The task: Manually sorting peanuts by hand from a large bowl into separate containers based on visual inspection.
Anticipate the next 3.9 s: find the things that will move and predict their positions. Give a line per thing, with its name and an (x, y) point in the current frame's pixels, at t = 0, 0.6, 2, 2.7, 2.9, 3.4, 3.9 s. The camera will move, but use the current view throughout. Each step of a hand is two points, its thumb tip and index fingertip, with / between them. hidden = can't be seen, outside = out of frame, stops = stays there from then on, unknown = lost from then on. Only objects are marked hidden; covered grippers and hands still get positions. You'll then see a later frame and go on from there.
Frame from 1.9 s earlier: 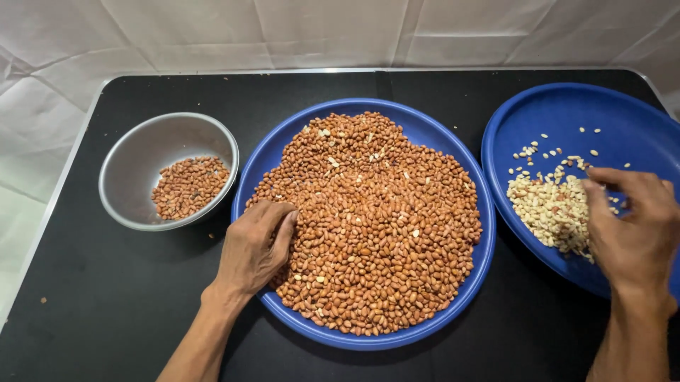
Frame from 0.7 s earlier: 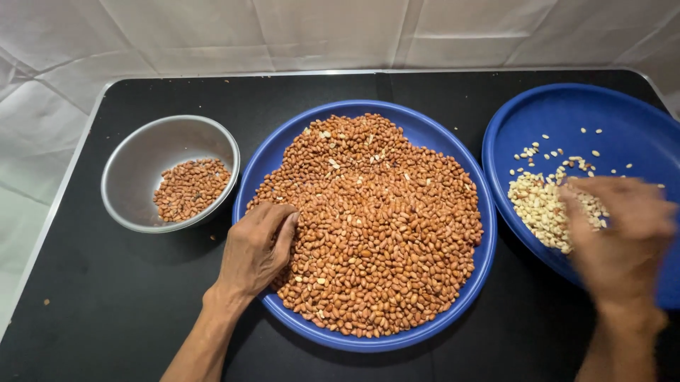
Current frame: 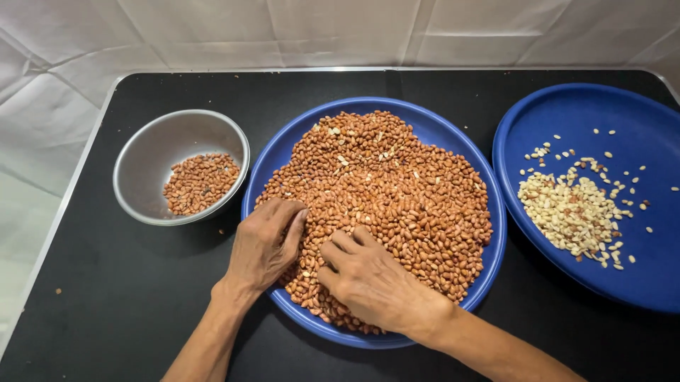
left hand: (303, 213)/(304, 212) (297, 210)/(301, 209) (301, 211)/(302, 209) (357, 308)/(359, 304) (370, 275)/(374, 269) (318, 208)/(325, 201) (365, 222)/(347, 206)
right hand: (328, 268)/(336, 278) (296, 267)/(304, 278) (334, 300)/(344, 302) (407, 309)/(411, 307) (408, 283)/(410, 279) (446, 250)/(445, 245) (456, 217)/(456, 210)

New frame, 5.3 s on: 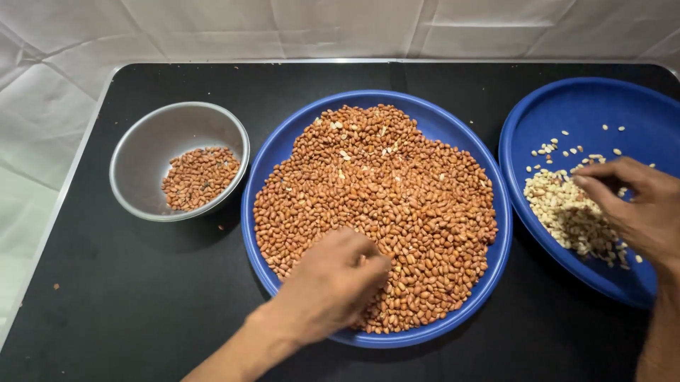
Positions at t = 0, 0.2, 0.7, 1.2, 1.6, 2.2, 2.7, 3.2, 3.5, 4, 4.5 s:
left hand: (390, 278)/(382, 266) (388, 262)/(387, 259) (353, 244)/(344, 240) (346, 238)/(344, 234) (347, 239)/(345, 235) (343, 237)/(343, 232) (403, 295)/(406, 265) (390, 262)/(397, 250) (360, 233)/(361, 219) (298, 186)/(311, 181) (303, 195)/(313, 192)
right hand: (576, 173)/(576, 172) (592, 193)/(592, 179) (403, 278)/(397, 268) (388, 270)/(389, 264) (388, 270)/(389, 270) (368, 255)/(376, 260) (567, 201)/(573, 195) (572, 209)/(576, 201) (465, 232)/(465, 220) (424, 225)/(406, 201) (329, 248)/(329, 239)

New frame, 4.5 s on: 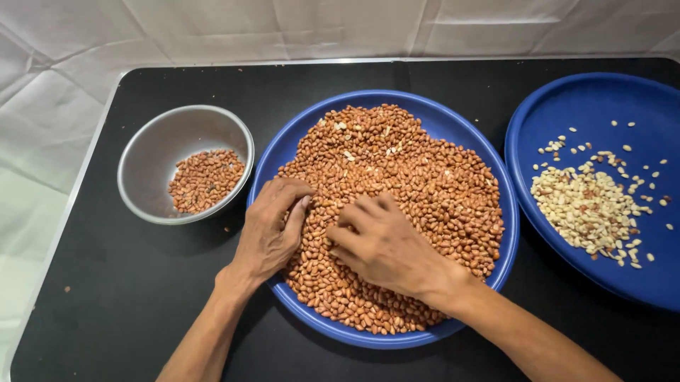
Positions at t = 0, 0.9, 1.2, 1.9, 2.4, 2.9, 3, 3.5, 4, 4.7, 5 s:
handful of red-skinned peanuts: hidden hidden hidden (366, 135) (367, 148) (379, 197) (382, 214) hidden hidden hidden hidden
left hand: (306, 197)/(316, 195) (296, 175)/(298, 172) (306, 172)/(305, 172) (329, 133)/(323, 123) (364, 118)/(363, 123) (376, 167)/(366, 181) (382, 182)/(374, 191) (316, 215)/(317, 204) (309, 214)/(311, 208) stops
right hand: (333, 250)/(333, 241) (596, 189)/(595, 191) (557, 193)/(556, 178) (409, 124)/(407, 113) (362, 122)/(361, 128) (389, 177)/(374, 177) (392, 192)/(373, 190) (442, 244)/(439, 230) (417, 266)/(424, 264) (507, 225)/(505, 210) (450, 222)/(440, 200)

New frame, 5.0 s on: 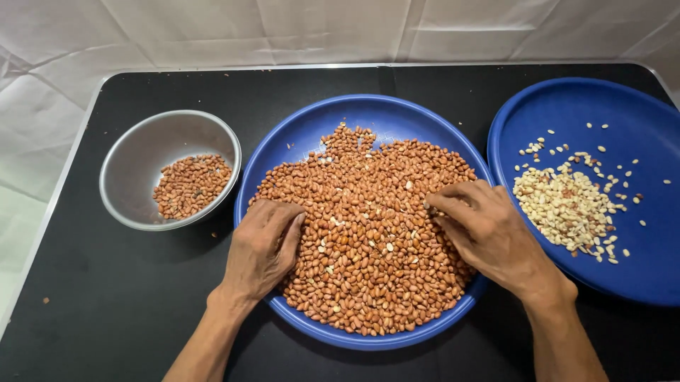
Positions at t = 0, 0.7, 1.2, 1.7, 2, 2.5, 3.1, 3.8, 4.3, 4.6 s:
right hand: (437, 222)/(427, 201) (438, 216)/(431, 192) (454, 207)/(443, 175) (440, 219)/(427, 217) (436, 218)/(429, 218) (555, 174)/(555, 164) (434, 221)/(435, 214) (440, 218)/(443, 215) (460, 207)/(459, 195) (449, 211)/(452, 204)

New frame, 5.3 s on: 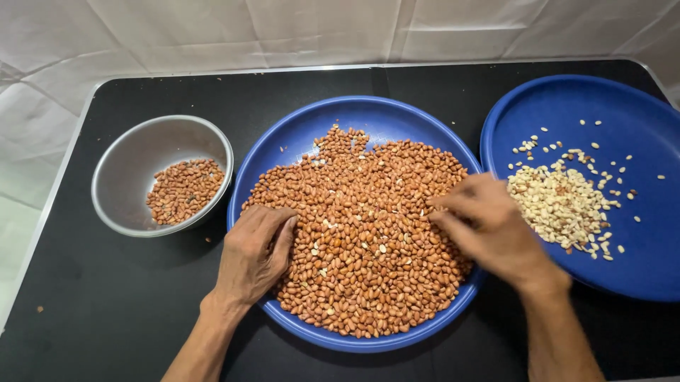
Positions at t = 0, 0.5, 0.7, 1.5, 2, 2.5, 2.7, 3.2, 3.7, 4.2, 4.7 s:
right hand: (433, 220)/(431, 204) (423, 221)/(425, 217) (428, 218)/(425, 215) (405, 250)/(401, 231) (420, 235)/(411, 215) (406, 246)/(401, 239) (404, 242)/(404, 240) (425, 252)/(419, 241) (406, 268)/(407, 268) (414, 257)/(413, 249) (386, 247)/(387, 251)

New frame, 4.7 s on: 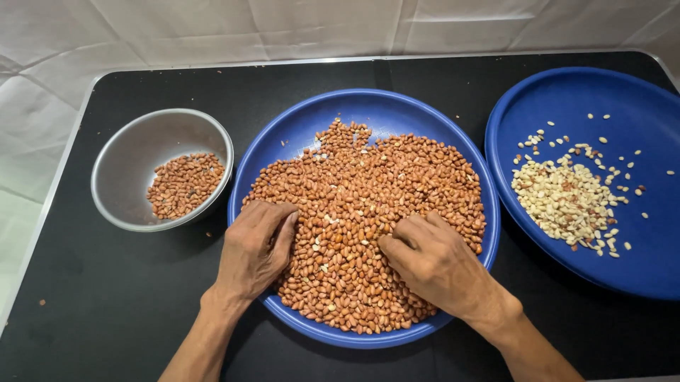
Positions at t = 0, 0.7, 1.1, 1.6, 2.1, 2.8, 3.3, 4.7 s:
right hand: (388, 243)/(389, 247) (492, 197)/(476, 200) (401, 245)/(401, 237) (412, 244)/(405, 233) (405, 240)/(405, 233) (409, 255)/(410, 247) (418, 249)/(409, 230) (449, 235)/(451, 226)

